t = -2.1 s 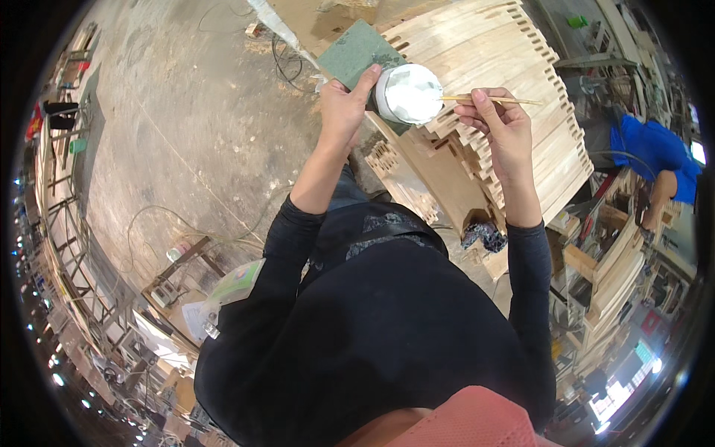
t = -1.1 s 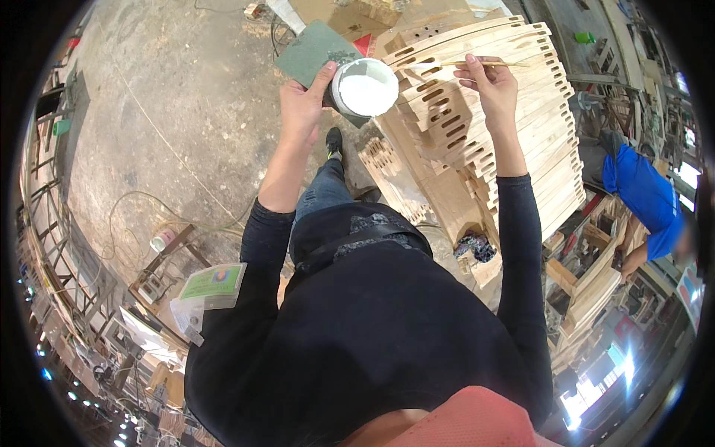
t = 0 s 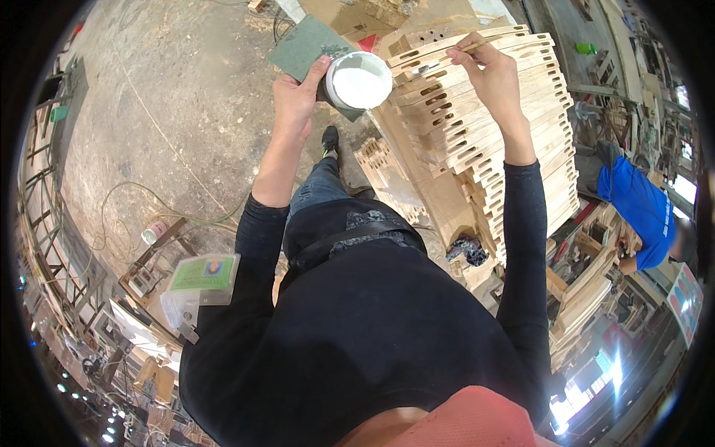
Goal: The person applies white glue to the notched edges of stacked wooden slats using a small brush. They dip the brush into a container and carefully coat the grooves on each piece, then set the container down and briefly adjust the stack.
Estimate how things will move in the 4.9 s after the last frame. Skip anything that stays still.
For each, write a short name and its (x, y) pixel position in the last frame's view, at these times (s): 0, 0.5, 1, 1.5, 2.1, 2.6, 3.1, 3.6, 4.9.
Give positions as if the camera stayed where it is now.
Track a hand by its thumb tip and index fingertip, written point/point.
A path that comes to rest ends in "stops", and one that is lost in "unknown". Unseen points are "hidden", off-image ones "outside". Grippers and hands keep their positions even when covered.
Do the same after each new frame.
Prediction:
round tub of white glue: (359, 80) (380, 78) (409, 76) (411, 79) (373, 70) (370, 71) (373, 71) (408, 77) (371, 75)
green rectangular sheet: (308, 48) (332, 42) (361, 32) (366, 37) (324, 38) (321, 39) (322, 39) (362, 33) (323, 45)
thin wooden glue brush: (455, 55) (464, 57) (483, 90) (480, 85) (486, 70) (465, 63) (465, 62) (491, 90) (478, 78)
left hand: (326, 61)/(326, 64) (350, 54)/(349, 57) (379, 46)/(378, 57) (383, 51)/(382, 59) (341, 50)/(343, 55) (338, 52)/(338, 54) (341, 51)/(340, 54) (380, 49)/(377, 59) (342, 56)/(341, 61)
right hand: (451, 53)/(458, 49) (474, 55)/(475, 49) (476, 86)/(474, 86) (488, 79)/(481, 83) (483, 63)/(482, 66) (460, 64)/(466, 61) (461, 62)/(462, 58) (477, 87)/(479, 88) (477, 72)/(476, 74)

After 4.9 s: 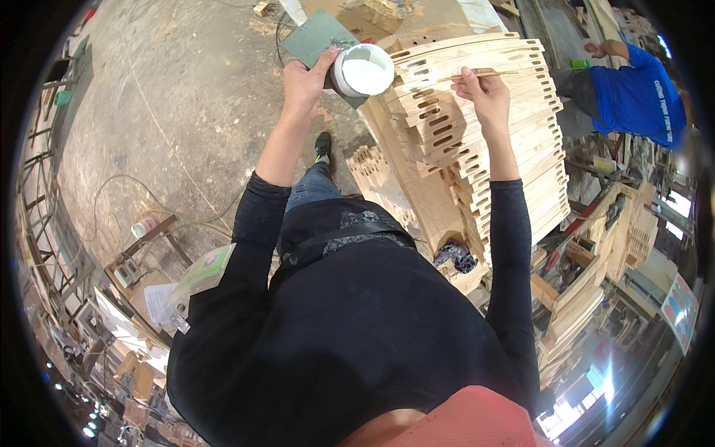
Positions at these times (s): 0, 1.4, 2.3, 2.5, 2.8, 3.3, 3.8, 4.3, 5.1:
round tub of white glue: (362, 70) (377, 76) (394, 82) (380, 79) (367, 77) (367, 77) (367, 76) (374, 79) (398, 87)
green rectangular sheet: (318, 40) (335, 39) (355, 44) (338, 44) (325, 45) (324, 46) (323, 46) (332, 45) (358, 46)
thin wooden glue brush: (465, 76) (478, 74) (469, 91) (476, 92) (469, 92) (463, 86) (448, 81) (458, 82) (463, 99)
left hand: (335, 51)/(335, 56) (353, 52)/(351, 60) (369, 57)/(367, 61) (354, 57)/(353, 61) (340, 55)/(340, 59) (339, 57)/(338, 59) (338, 56)/(337, 58) (347, 56)/(346, 63) (375, 61)/(372, 67)
right hand: (464, 69)/(464, 73) (475, 74)/(473, 74) (478, 85)/(471, 89) (488, 87)/(481, 90) (476, 85)/(473, 88) (468, 78)/(468, 82) (441, 83)/(447, 81) (463, 79)/(467, 79) (477, 93)/(469, 95)

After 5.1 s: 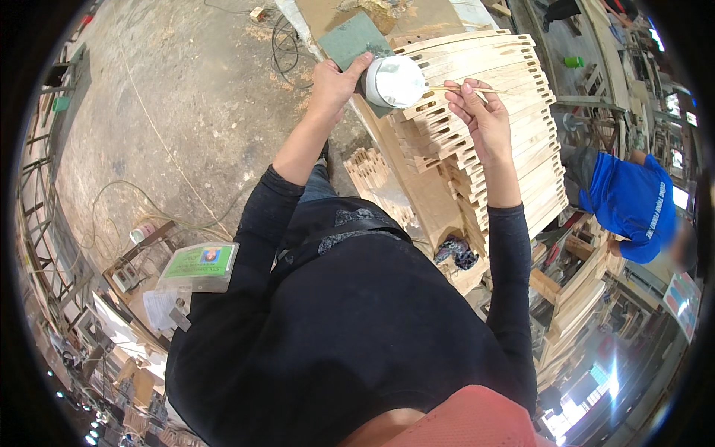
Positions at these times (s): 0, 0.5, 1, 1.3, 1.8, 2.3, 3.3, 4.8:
round tub of white glue: (394, 82) (381, 79) (364, 76) (362, 76) (360, 76) (379, 71) (485, 33) (482, 22)
green rectangular sheet: (354, 42) (339, 44) (321, 45) (318, 45) (314, 47) (335, 37) outside outside
thin wooden glue brush: (458, 89) (475, 92) (466, 86) (456, 81) (446, 84) (514, 91) (531, 56) (553, 43)
left hand: (371, 56)/(369, 63) (356, 57)/(353, 61) (337, 56)/(336, 61) (335, 55)/(335, 61) (331, 57)/(332, 62) (352, 49)/(350, 51) (482, 8)/(474, 15) outside/(473, 5)
right hand: (471, 83)/(463, 86) (484, 86)/(478, 89) (469, 79)/(469, 83) (452, 80)/(458, 78) (441, 84)/(447, 82) (516, 90)/(511, 86) (543, 58)/(538, 61) (550, 36)/(550, 43)

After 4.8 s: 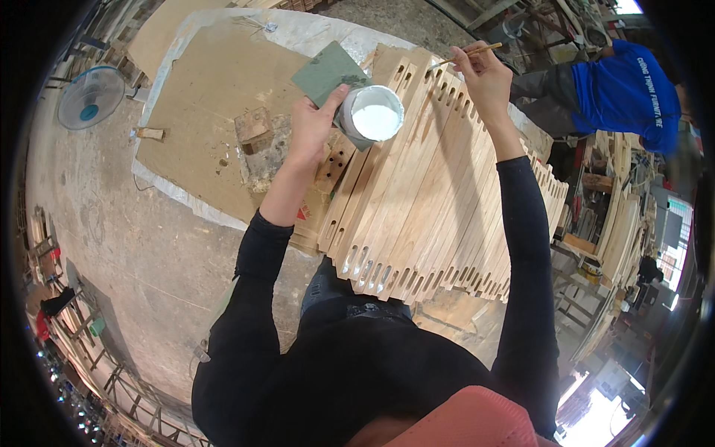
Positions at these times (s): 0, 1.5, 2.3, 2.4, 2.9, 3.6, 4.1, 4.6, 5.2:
round tub of white glue: (372, 113) (392, 106) (384, 109) (383, 108) (376, 106) (368, 107) (375, 108) (395, 106) (403, 109)
green rectangular sheet: (330, 74) (349, 64) (341, 71) (339, 69) (331, 68) (324, 70) (333, 70) (353, 63) (361, 67)
thin wooden glue brush: (465, 54) (466, 111) (492, 74) (491, 72) (482, 66) (464, 56) (471, 55) (472, 117) (463, 114)
left hand: (343, 88)/(345, 92) (365, 80)/(365, 86) (357, 82)/(357, 86) (355, 82)/(355, 85) (347, 82)/(347, 85) (340, 83)/(340, 87) (349, 83)/(348, 88) (369, 80)/(366, 87) (377, 82)/(376, 86)
right hand: (456, 49)/(462, 54) (466, 103)/(462, 105) (497, 67)/(495, 74) (494, 64)/(493, 71) (479, 59)/(482, 64) (451, 56)/(461, 57) (463, 53)/(466, 53) (466, 112)/(464, 113) (481, 110)/(471, 113)

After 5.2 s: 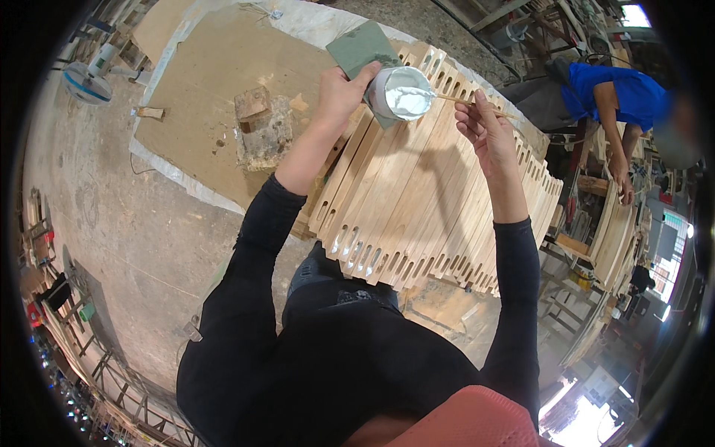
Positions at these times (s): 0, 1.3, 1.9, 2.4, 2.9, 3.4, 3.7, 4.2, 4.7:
round tub of white glue: (402, 94) (384, 95) (385, 93) (391, 97) (409, 101) (415, 105) (405, 105) (390, 101) (383, 101)
green rectangular sheet: (363, 51) (344, 54) (346, 51) (356, 52) (374, 54) (380, 58) (370, 58) (353, 56) (346, 57)
thin wooden glue brush: (460, 102) (477, 69) (476, 62) (491, 73) (479, 125) (471, 117) (501, 97) (500, 82) (485, 73)
left hand: (378, 67)/(377, 71) (358, 68)/(358, 73) (360, 66)/(360, 73) (369, 68)/(368, 74) (389, 70)/(387, 78) (394, 75)/(392, 81) (384, 75)/(384, 81) (367, 73)/(366, 79) (360, 73)/(360, 79)
right hand: (479, 98)/(468, 102) (469, 63)/(477, 69) (466, 57)/(473, 61) (495, 69)/(493, 71) (476, 118)/(472, 118) (489, 113)/(475, 117) (513, 92)/(509, 96) (503, 73)/(502, 81) (476, 68)/(483, 75)

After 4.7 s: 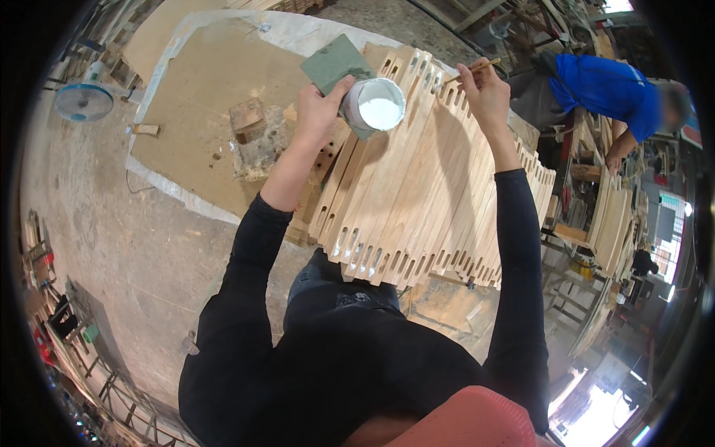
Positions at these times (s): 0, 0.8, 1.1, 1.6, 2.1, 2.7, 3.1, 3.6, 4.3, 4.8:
round tub of white glue: (374, 105) (379, 106) (391, 104) (399, 109) (396, 112) (385, 111) (384, 111) (378, 111) (375, 116) (409, 147)
green rectangular sheet: (336, 64) (341, 65) (352, 62) (361, 66) (359, 69) (347, 70) (345, 67) (339, 68) (333, 72) (375, 104)
thin wooden glue brush: (470, 70) (479, 75) (464, 113) (459, 115) (492, 97) (491, 86) (485, 74) (479, 70) (475, 66) (481, 71)
left hand: (351, 79)/(351, 85) (355, 80)/(353, 87) (367, 79)/(364, 86) (376, 82)/(374, 88) (373, 86)/(373, 90) (361, 85)/(361, 90) (360, 83)/(359, 90) (354, 83)/(353, 89) (350, 89)/(349, 94) (389, 118)/(387, 122)
right hand: (461, 66)/(469, 73) (479, 69)/(478, 69) (467, 106)/(467, 110) (480, 111)/(470, 117) (504, 92)/(500, 98) (495, 75)/(497, 84) (483, 65)/(489, 74) (472, 62)/(479, 68) (465, 63)/(472, 69) (477, 66)/(480, 67)

